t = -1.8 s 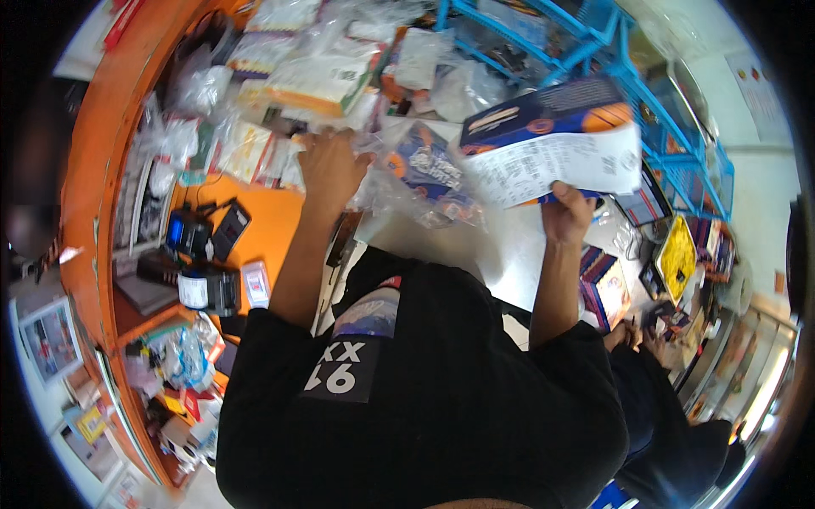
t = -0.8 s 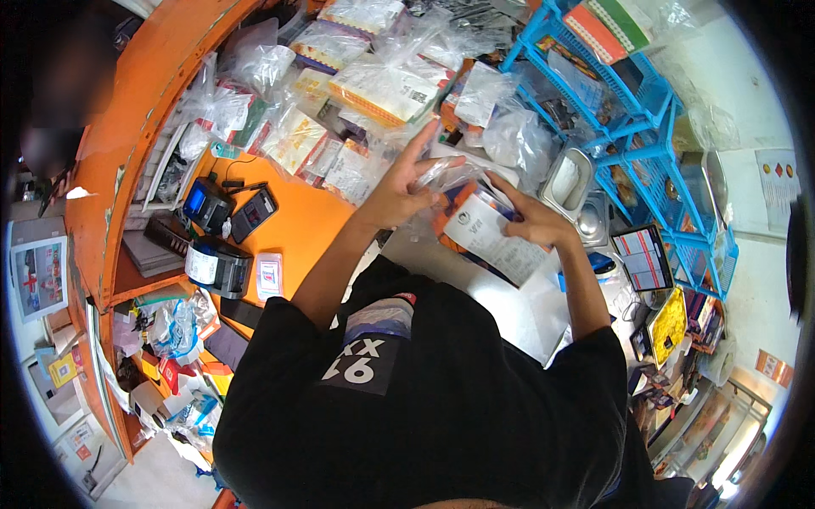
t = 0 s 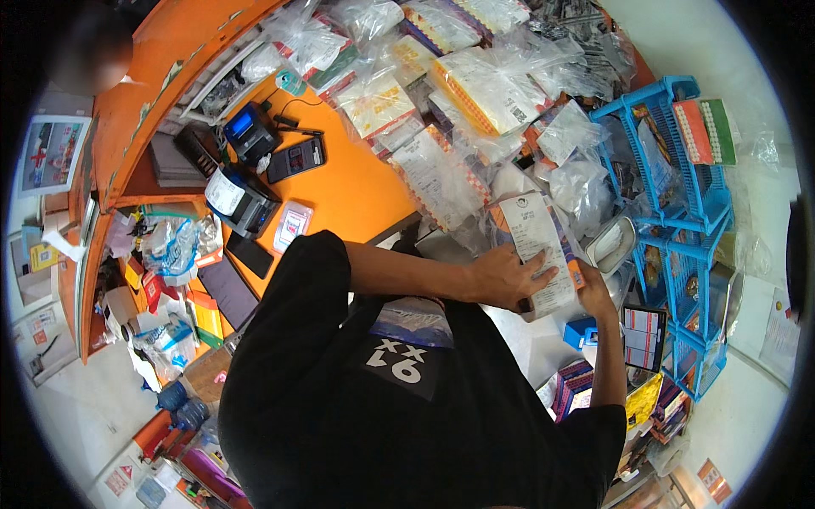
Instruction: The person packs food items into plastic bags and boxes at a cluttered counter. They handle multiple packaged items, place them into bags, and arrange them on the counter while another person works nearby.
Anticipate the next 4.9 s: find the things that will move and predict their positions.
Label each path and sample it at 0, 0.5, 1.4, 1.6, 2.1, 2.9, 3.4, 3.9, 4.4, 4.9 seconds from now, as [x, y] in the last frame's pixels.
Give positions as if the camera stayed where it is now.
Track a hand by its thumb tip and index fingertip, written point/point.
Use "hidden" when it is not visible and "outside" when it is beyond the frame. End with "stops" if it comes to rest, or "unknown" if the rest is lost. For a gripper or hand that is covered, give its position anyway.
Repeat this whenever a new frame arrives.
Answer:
blue and orange food box with receipt: [535, 249] [549, 236] [546, 289] [552, 300] [537, 296] [519, 292] [504, 260] [516, 252] stops
clear plastic bag holding a blue box: [516, 252] [538, 243] [537, 286] [545, 300] [560, 300] [519, 293] [517, 276] [525, 264] stops
left hand: [525, 309]/[554, 271] [519, 269]/[556, 225] [522, 246]/[537, 190] [521, 243]/[552, 215] [519, 305]/[548, 289] [516, 303]/[537, 282] [511, 303]/[534, 281] [528, 322]/[538, 314] [548, 324]/[552, 316] [559, 345]/[561, 335]
right hand: [571, 277]/[565, 262] [552, 304]/[553, 291] [533, 335]/[544, 329] [535, 348]/[548, 348] [522, 325]/[529, 316] [524, 337]/[539, 358] [521, 319]/[517, 325] [555, 347]/[559, 353] [576, 329]/[576, 337] [570, 342]/[569, 355]

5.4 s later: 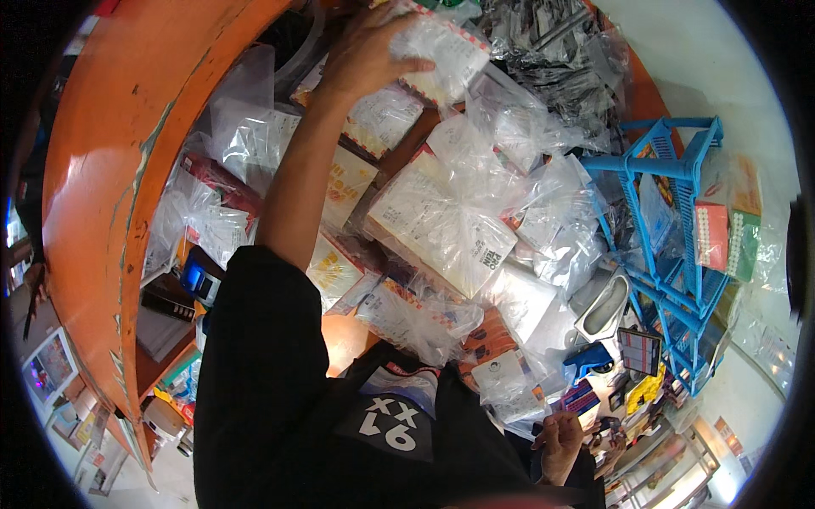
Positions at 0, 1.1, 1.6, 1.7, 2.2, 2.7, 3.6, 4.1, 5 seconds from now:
bagged checkered boxes with purple sides: [436, 53] [404, 34] [391, 47] [388, 55] [383, 32] [376, 37] [396, 38] stops
bagged red and green box with receipt: [216, 214] [216, 214] [216, 214] [216, 214] [216, 214] [216, 214] [216, 214] [237, 208] [213, 233]
left hand: [423, 56]/[408, 12] outside outside outside outside outside [354, 162]/[327, 111] [273, 213]/[216, 206] [167, 242]/[177, 264]
right hand: [551, 419]/[549, 422] [595, 354]/[606, 343] [436, 253]/[447, 222] [426, 259]/[436, 231] [418, 256]/[432, 235] [491, 191]/[510, 154] [427, 173]/[423, 153] [259, 163]/[260, 117] [302, 115]/[328, 78]

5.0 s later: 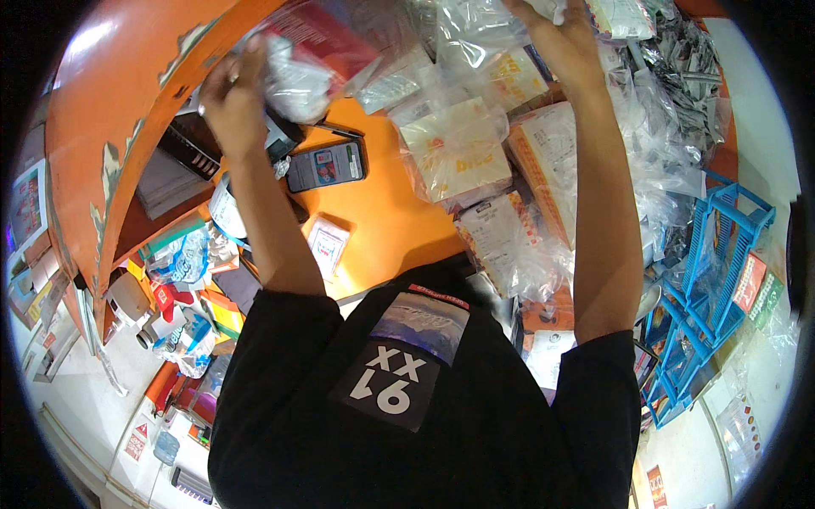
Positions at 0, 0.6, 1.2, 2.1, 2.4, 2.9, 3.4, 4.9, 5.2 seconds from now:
bagged red and green box with receipt: [316, 64] [382, 64] [379, 69] [369, 61] stops
bagged checkered box with receipt: [506, 239] [506, 239] [506, 239] [502, 234] [469, 287] [465, 305] [522, 312] [514, 311] [514, 311]
knotted bag with checkered purple-sided box: hidden hidden hidden hidden [515, 223] [515, 223] [489, 211] [561, 181] [561, 170]
large bagged white box with orange side: [555, 165] [555, 165] [555, 165] [555, 165] [555, 165] [555, 165] [555, 165] [646, 126] [653, 129]
left hand: [255, 46]/[252, 80] [347, 12]/outside [342, 48]/[339, 15] [446, 202]/[435, 136] [434, 205]/[420, 139] [434, 207]/[420, 172] [481, 259]/[491, 235] [547, 229]/[530, 168] [524, 211]/[525, 159]
right hand: outside [421, 194]/[436, 144] [422, 154]/[442, 124] [491, 275]/[523, 227] [480, 339]/[486, 281] [486, 354]/[480, 302] [533, 353]/[544, 301] [622, 162]/[681, 140] [547, 212]/[583, 154]

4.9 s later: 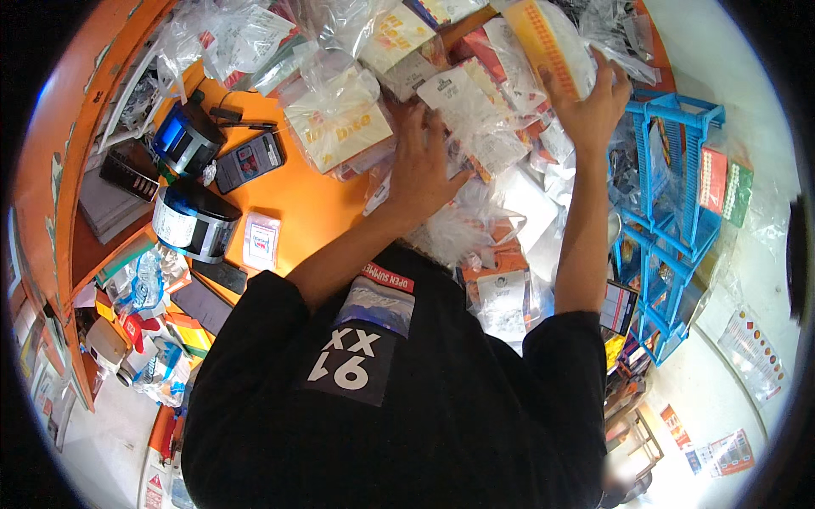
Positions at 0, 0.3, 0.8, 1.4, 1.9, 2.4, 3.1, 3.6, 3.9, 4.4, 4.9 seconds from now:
blue and orange food box with receipt: [498, 282] [498, 282] [498, 282] [498, 282] [498, 282] [498, 282] [498, 282] [498, 282] [498, 282] [524, 318] [521, 333]
clear plastic bag holding a blue box: [499, 295] [499, 295] [499, 295] [499, 295] [499, 295] [499, 295] [499, 295] [499, 295] [499, 295] [530, 338] [527, 345]
bagged checkered box with receipt: [427, 227] [427, 227] [427, 227] [427, 227] [427, 227] [427, 227] [428, 181] [493, 132] [492, 121] [501, 131] [501, 131]
knotted bag with checkered purple-sided box: [471, 117] [472, 109] [469, 102] [511, 134] hidden hidden hidden hidden hidden hidden hidden
left hand: [470, 170]/[437, 113] [443, 159]/[435, 109] [466, 124]/[438, 82] [440, 146]/[436, 95] unknown
right hand: [535, 88]/[593, 52] [469, 155]/[492, 89] [467, 141]/[497, 84] [538, 161]/[599, 96] unknown

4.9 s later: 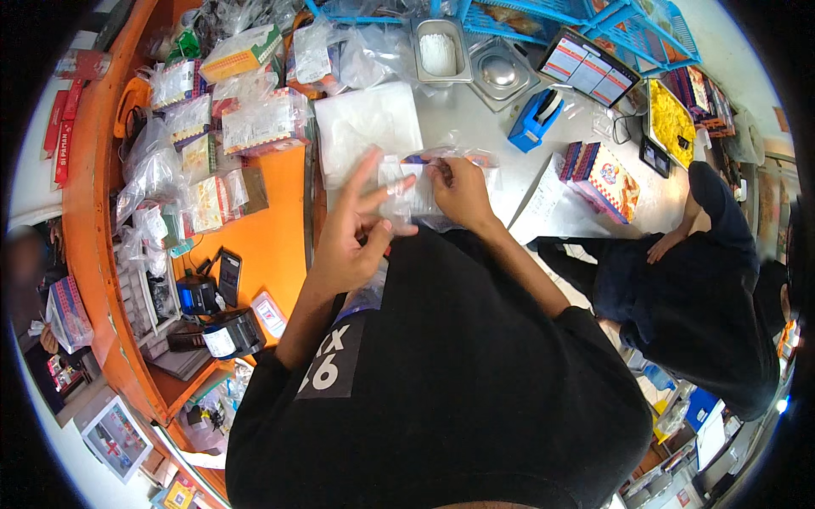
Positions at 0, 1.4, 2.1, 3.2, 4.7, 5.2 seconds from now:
blue and orange food box with receipt: [433, 185] [384, 100] [415, 149] [406, 166] [447, 159] [446, 152]
clear plastic bag holding a blue box: [436, 186] [402, 90] [416, 151] [410, 163] [448, 173] [444, 165]
left hand: [385, 219]/[376, 157] [283, 174]/[266, 150] [394, 188]/[393, 177] [382, 169]/[397, 155] [429, 176]/[439, 168] [435, 164]/[433, 169]
right hand: [426, 176]/[426, 151] [405, 44]/[406, 24] [424, 186]/[416, 167] [462, 47]/[467, 47] [460, 179]/[454, 171] [461, 187]/[450, 184]

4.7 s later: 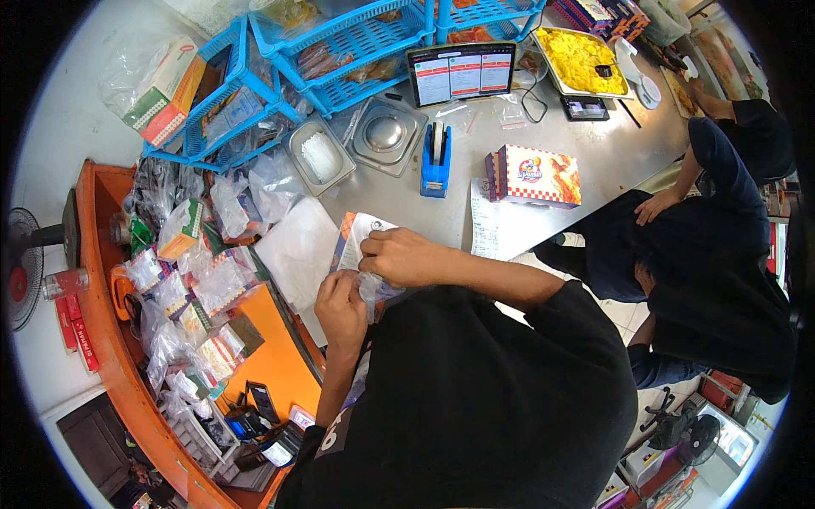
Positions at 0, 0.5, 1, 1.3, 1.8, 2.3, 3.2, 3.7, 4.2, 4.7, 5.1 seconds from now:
left hand: [352, 284]/[356, 273] [354, 269]/[357, 272] [358, 265]/[362, 267] [360, 263]/[363, 265] [361, 265]/[365, 267] [361, 263]/[366, 264] [362, 273]/[368, 269] [368, 282]/[370, 277] [368, 280]/[367, 275] [361, 277]/[361, 272] [354, 296]/[357, 291]
right hand: [379, 272]/[371, 267] [379, 282]/[370, 284] [376, 274]/[371, 271] [367, 246]/[369, 244] [370, 245]/[373, 246] [380, 272]/[377, 270] [375, 277]/[370, 273] [380, 280]/[374, 275] [370, 275]/[365, 258] [369, 266]/[363, 254] [371, 263]/[365, 251]

